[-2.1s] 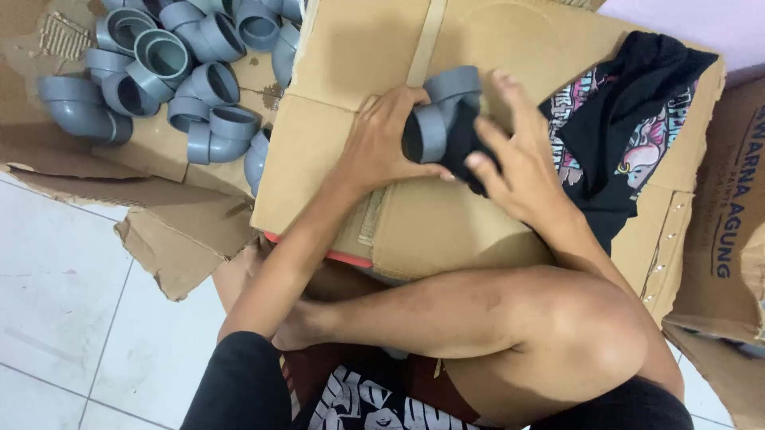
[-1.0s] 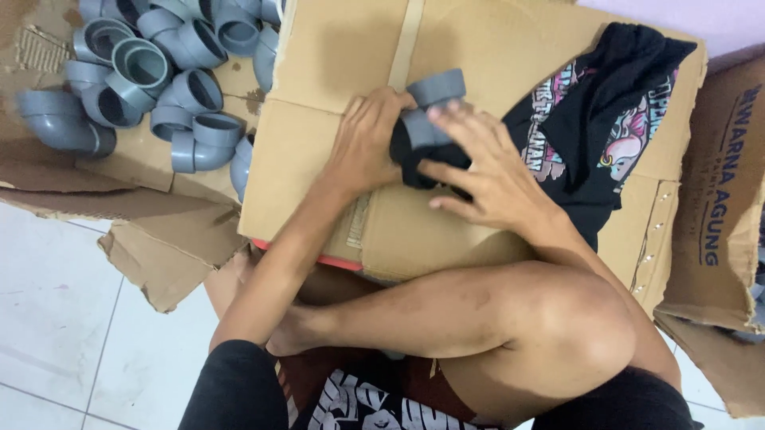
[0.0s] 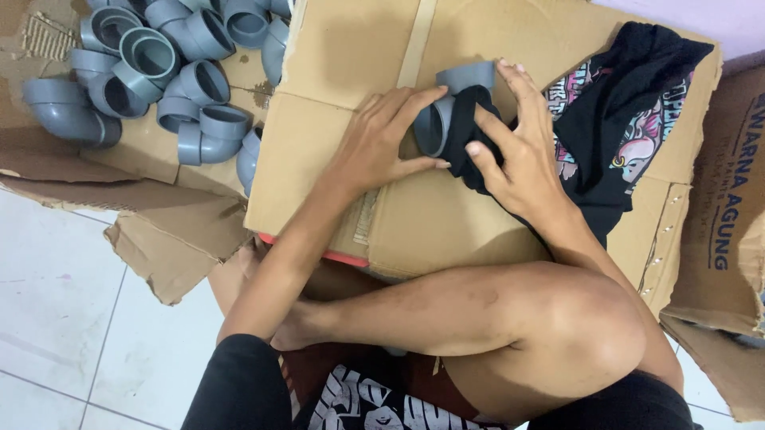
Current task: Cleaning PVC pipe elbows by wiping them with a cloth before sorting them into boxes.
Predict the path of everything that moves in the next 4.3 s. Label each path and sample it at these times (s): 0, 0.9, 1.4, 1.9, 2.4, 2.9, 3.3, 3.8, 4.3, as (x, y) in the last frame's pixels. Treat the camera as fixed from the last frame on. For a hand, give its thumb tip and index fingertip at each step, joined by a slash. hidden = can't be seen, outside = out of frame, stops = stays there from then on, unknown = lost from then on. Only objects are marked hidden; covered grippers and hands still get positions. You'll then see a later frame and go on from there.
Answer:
gray PVC pipe elbow: (452, 105) (435, 90) (432, 96) (437, 108) stops
left hand: (452, 165)/(444, 90) (438, 142)/(410, 78) (425, 133)/(401, 73) (440, 147)/(424, 79) (443, 149)/(429, 67) (444, 149)/(431, 75) (438, 151)/(423, 85) (443, 153)/(437, 86) (437, 150)/(433, 79)
right hand: (472, 141)/(470, 111) (457, 166)/(461, 134) (467, 157)/(469, 120) (473, 156)/(464, 120) (489, 151)/(475, 102) (459, 150)/(469, 117) (451, 162)/(455, 121) (448, 169)/(462, 119) (452, 158)/(461, 121)

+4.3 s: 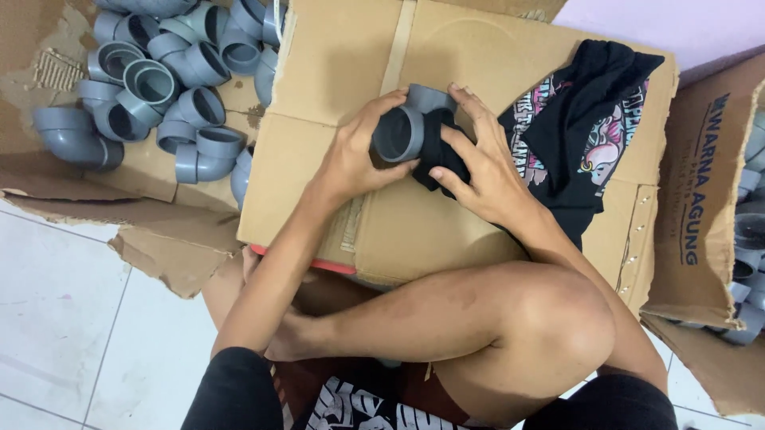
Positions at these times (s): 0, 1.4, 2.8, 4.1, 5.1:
gray PVC pipe elbow: (412, 123) (409, 124) (408, 134) (407, 116) (409, 141)
left hand: (415, 161)/(406, 97) (392, 128)/(396, 112) (383, 146)/(394, 113) (370, 137)/(386, 85) (382, 144)/(392, 115)
right hand: (428, 168)/(435, 134) (441, 153)/(446, 131) (423, 182)/(427, 147) (446, 154)/(447, 126) (450, 123)/(447, 116)

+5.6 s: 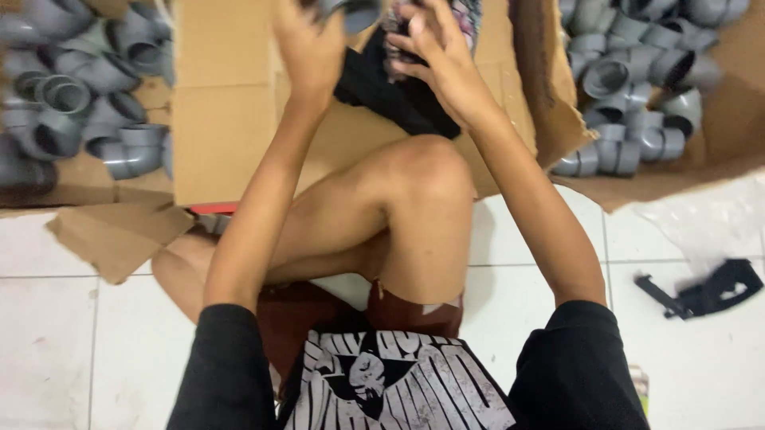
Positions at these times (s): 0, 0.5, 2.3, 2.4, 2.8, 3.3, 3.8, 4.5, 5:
gray PVC pipe elbow: (134, 153) (134, 153) (134, 153) (134, 153) (145, 139) (132, 86) (277, 19) (273, 30) (268, 31)
black printed T-shirt cloth: (400, 74) (400, 74) (400, 74) (400, 74) (400, 74) (400, 74) (398, 34) (373, 17) (377, 18)

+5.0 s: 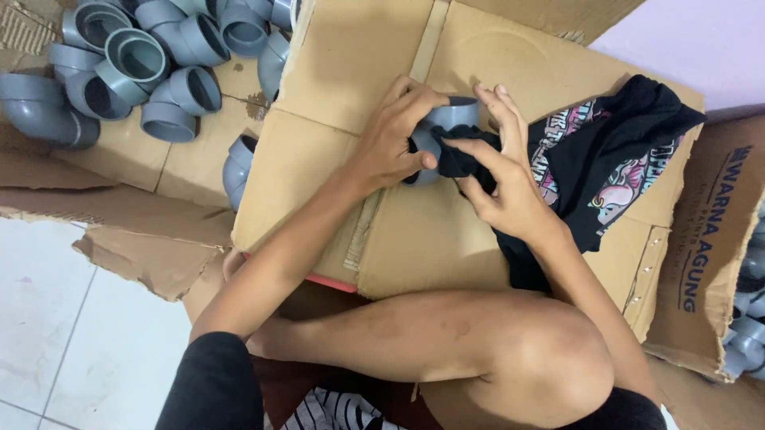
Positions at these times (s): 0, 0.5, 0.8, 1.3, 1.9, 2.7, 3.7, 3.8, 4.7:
gray PVC pipe elbow: (442, 135) (438, 153) (438, 149) (433, 149) (433, 147) (431, 142) (428, 130) stops
left hand: (430, 169)/(450, 113) (424, 170)/(451, 135) (421, 152)/(447, 134) (417, 129)/(431, 127) (417, 124)/(424, 124) (402, 107)/(415, 122) (397, 96)/(434, 92) (396, 98)/(443, 95) (425, 96)/(426, 103)
right hand: (460, 163)/(445, 145) (469, 172)/(469, 148) (457, 171)/(456, 164) (457, 166)/(456, 114) (444, 175)/(448, 120) (459, 154)/(462, 120) (466, 175)/(448, 143) (464, 175)/(441, 143) (472, 173)/(458, 121)

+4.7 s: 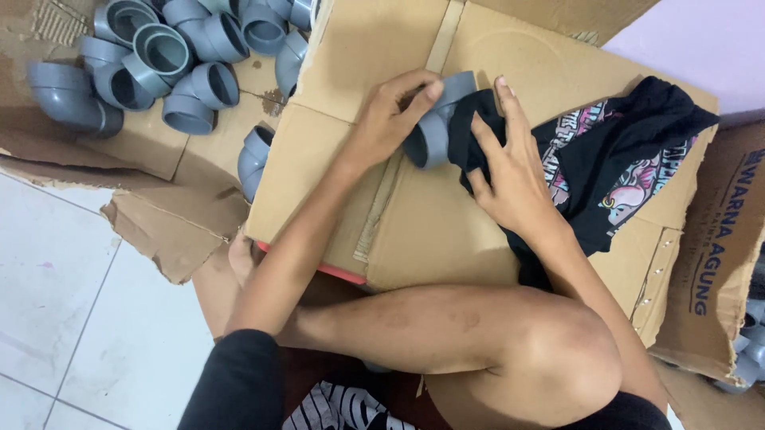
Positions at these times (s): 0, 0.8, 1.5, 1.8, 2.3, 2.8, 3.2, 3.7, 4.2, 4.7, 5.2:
gray PVC pipe elbow: (439, 119) (436, 112) (439, 114) (440, 113) (437, 112) (435, 101) (437, 111) (435, 103) (434, 102) (454, 118) (484, 121)
black printed T-shirt cloth: (595, 170) (597, 170) (598, 171) (594, 177) (599, 189) (599, 203) (606, 222) (613, 217) (621, 213) (624, 201) (630, 194)
left hand: (438, 89)/(439, 97) (396, 122)/(435, 69) (418, 113)/(447, 75) (418, 109)/(447, 71) (409, 109)/(427, 71) (407, 116)/(422, 67) (408, 126)/(420, 80) (409, 121)/(417, 79) (415, 121)/(416, 90) (425, 117)/(456, 87) (473, 109)/(489, 100)
right hand: (483, 167)/(470, 115) (480, 169)/(465, 133) (474, 174)/(454, 134) (469, 172)/(444, 138) (463, 170)/(446, 134) (472, 186)/(445, 154) (474, 193)/(448, 164) (475, 203)/(446, 171) (487, 192)/(456, 155) (506, 189)/(488, 139) (510, 175)/(500, 131)

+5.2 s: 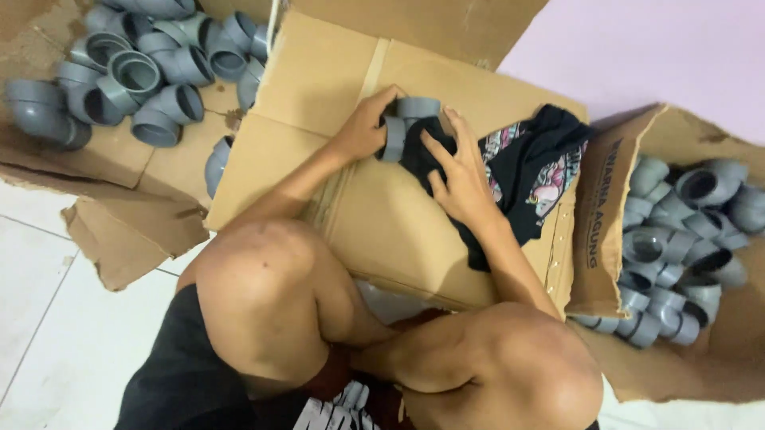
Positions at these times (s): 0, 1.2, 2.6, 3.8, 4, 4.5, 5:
gray PVC pipe elbow: (406, 125) (387, 120) (387, 118) (374, 114) (370, 106) (372, 110) (381, 126)
left hand: (398, 116)/(408, 108) (365, 116)/(384, 98) (373, 123)/(381, 91) (371, 111)/(367, 104) (370, 104)/(365, 98) (370, 109)/(365, 102) (372, 125)/(382, 113)
right hand: (431, 167)/(417, 130) (403, 148)/(408, 143) (413, 157)/(412, 117) (401, 168)/(391, 138) (400, 167)/(393, 137) (407, 157)/(403, 126) (412, 161)/(400, 124)

